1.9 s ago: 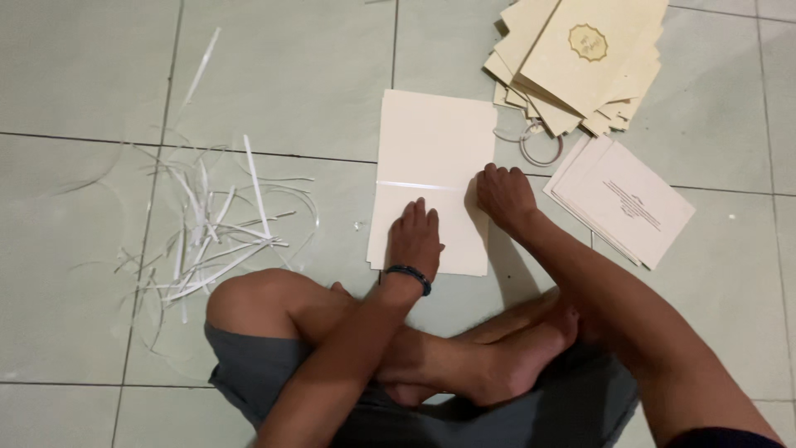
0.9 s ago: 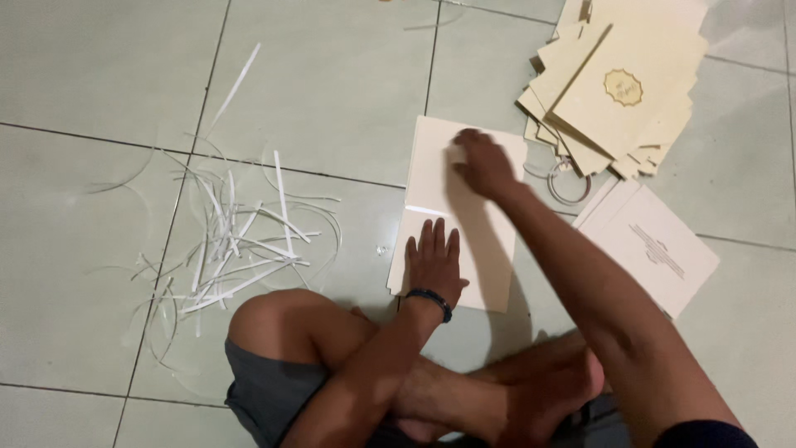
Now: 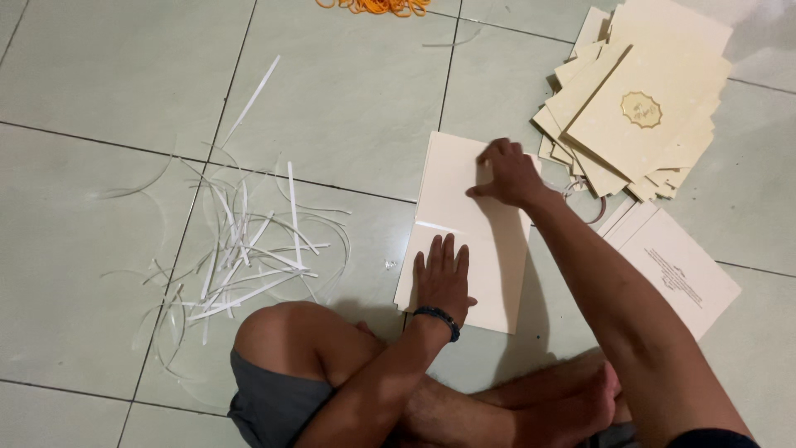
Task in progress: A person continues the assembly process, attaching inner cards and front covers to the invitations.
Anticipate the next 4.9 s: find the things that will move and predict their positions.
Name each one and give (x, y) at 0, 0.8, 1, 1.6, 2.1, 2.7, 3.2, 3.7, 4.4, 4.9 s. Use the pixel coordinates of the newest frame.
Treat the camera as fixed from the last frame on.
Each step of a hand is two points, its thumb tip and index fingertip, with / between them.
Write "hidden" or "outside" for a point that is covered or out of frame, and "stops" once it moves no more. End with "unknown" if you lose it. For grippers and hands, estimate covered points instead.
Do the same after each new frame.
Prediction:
cream invitation cover with gold emblem: (469, 233) (469, 233) (470, 232) (470, 229) (479, 253) (475, 274) (476, 271) (478, 273) (482, 234) (481, 230)
left hand: (474, 306)/(465, 255) (474, 307)/(466, 257) (475, 308)/(465, 257) (473, 306)/(464, 255) (473, 306)/(463, 254) (477, 289)/(462, 277) (477, 291)/(461, 265) (477, 297)/(464, 261) (476, 303)/(465, 251) (473, 301)/(465, 249)
right hand: (472, 202)/(482, 169) (432, 184)/(436, 146) (433, 184)/(436, 160) (475, 175)/(477, 137) (505, 190)/(501, 206) (449, 274)/(457, 243) (446, 260)/(446, 233) (448, 257)/(443, 231) (533, 232)/(532, 230) (675, 250)/(700, 244)

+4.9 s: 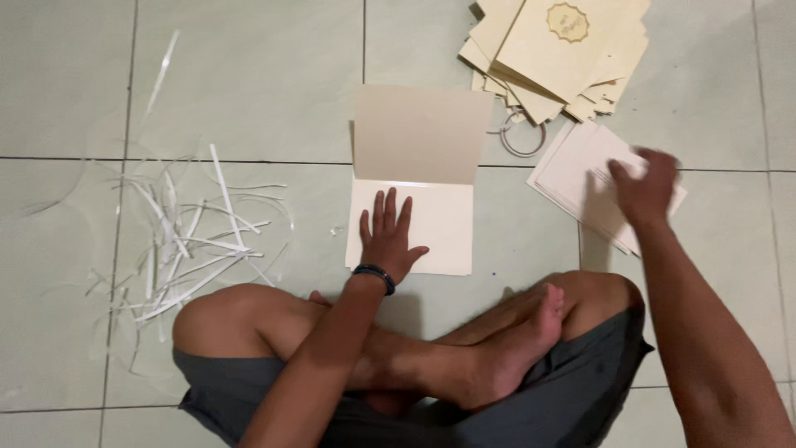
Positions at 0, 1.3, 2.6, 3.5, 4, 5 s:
white printed inner card: (606, 184) (419, 222) (417, 226) (418, 225) (424, 220) (418, 224)
left hand: (427, 255)/(409, 204) (373, 200)/(368, 187) (359, 201)/(360, 203) (358, 200)/(360, 201) (355, 194)/(352, 191) (363, 196)/(361, 197)
right hand: (614, 167)/(639, 156) (477, 201)/(480, 188) (465, 202)/(473, 208) (468, 201)/(474, 206) (478, 197)/(478, 199) (469, 198)/(476, 204)

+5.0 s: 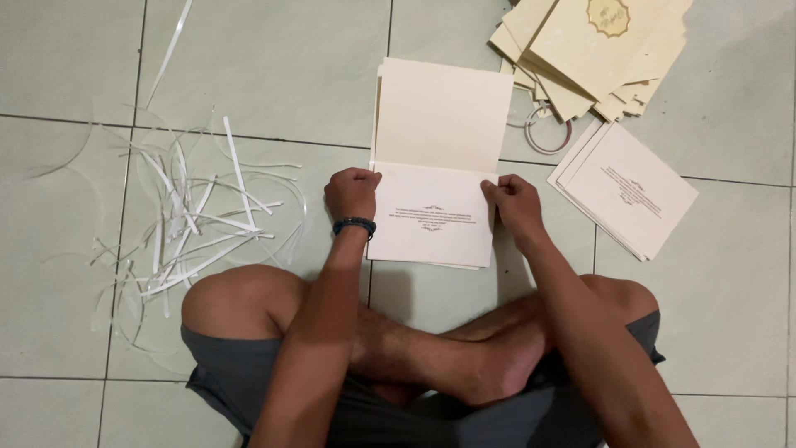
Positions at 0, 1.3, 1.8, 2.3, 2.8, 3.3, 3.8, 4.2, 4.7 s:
left hand: (377, 182)/(375, 183) (372, 179)/(373, 184) (373, 179)/(371, 183) (371, 180)/(371, 183) (373, 180)/(373, 184) (373, 182)/(372, 185) (374, 182)/(371, 184) (373, 180)/(371, 183) (410, 190)/(414, 171)
right hand: (485, 192)/(492, 199) (486, 189)/(492, 197) (485, 188)/(492, 198) (487, 188)/(491, 196) (487, 188)/(491, 196) (487, 188)/(492, 196) (487, 187)/(491, 196) (486, 188)/(492, 197) (451, 206)/(438, 188)

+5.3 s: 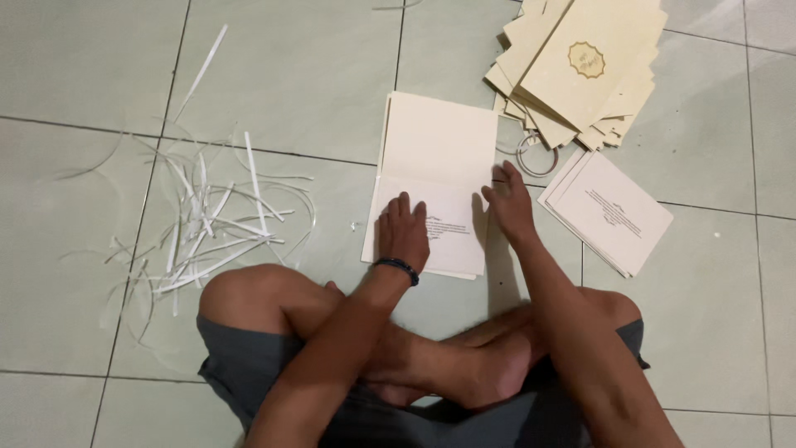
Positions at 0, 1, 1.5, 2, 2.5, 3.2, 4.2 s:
cream invitation cover with gold emblem: (433, 182) (437, 197) (430, 205) stops
white printed inner card: (433, 227) (415, 218) hidden hidden hidden hidden hidden
left hand: (424, 235)/(421, 211) (428, 241)/(421, 201) (392, 218)/(384, 186) (389, 223)/(369, 181) (390, 220)/(379, 187) (446, 240)/(450, 211) (447, 242)/(446, 215)
right hand: (483, 195)/(507, 168) (471, 219)/(466, 184) (434, 226)/(446, 182) (430, 229)/(442, 185) (428, 229)/(442, 184) (458, 173)/(463, 175) (479, 248)/(495, 240)

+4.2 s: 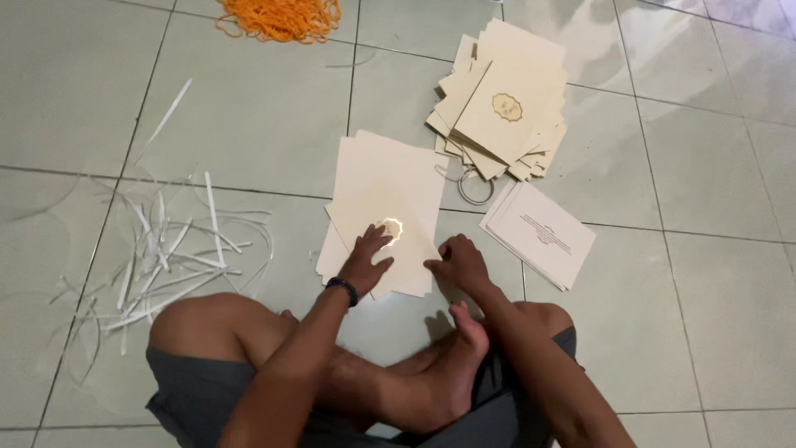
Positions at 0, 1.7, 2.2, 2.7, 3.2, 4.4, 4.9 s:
cream invitation cover with gold emblem: (386, 234) (502, 115) stops
cream invitation cover with gold emblem: (396, 180) (396, 180) (384, 205) (384, 211) (363, 205) stops
stack of unfolded cream covers: (387, 209) (387, 209) (382, 205) (384, 212) (366, 206) stops
left hand: (398, 266)/(397, 242) (318, 264)/(326, 248) (339, 282)/(331, 260) (337, 268)/(323, 253) (329, 262)/(321, 250) (341, 275)/(331, 249) (342, 275)/(332, 250)
right hand: (428, 271)/(442, 263) (678, 321)/(668, 286) (419, 266)/(430, 263) (427, 258)/(438, 253) (411, 227)/(428, 217) (415, 215)/(416, 215) (414, 216)/(418, 214)

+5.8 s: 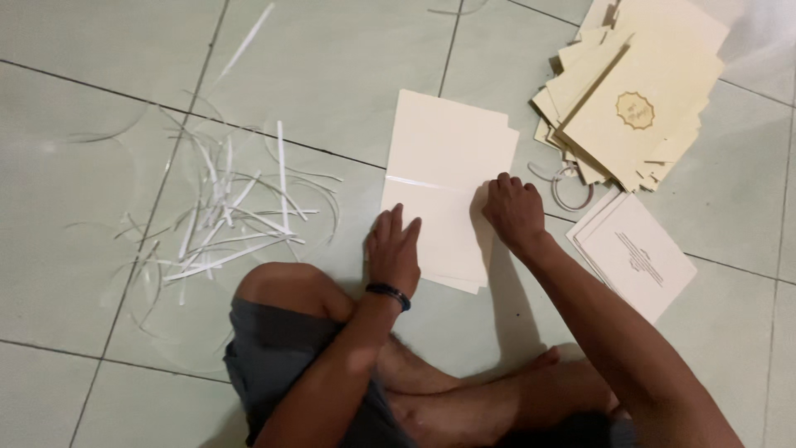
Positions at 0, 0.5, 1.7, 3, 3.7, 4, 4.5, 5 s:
cream invitation cover with gold emblem: (442, 188) (442, 188) (441, 193) (432, 235) (458, 217) (451, 226) stops
white tape backing strip: (435, 187) (274, 167) hidden hidden hidden hidden hidden hidden
left hand: (411, 260)/(418, 229) (425, 259)/(420, 226) (432, 275)/(429, 231) (445, 262)/(436, 238) (460, 257)/(445, 249) (453, 254)/(447, 235) (441, 264)/(435, 259) (462, 251)/(455, 229)
right hand: (499, 215)/(502, 206) (288, 184)/(282, 171) (491, 133)/(498, 125) (438, 238)/(431, 186) (446, 211)/(427, 181) (413, 220)/(430, 190) (389, 218)/(399, 189) (464, 227)/(469, 202)

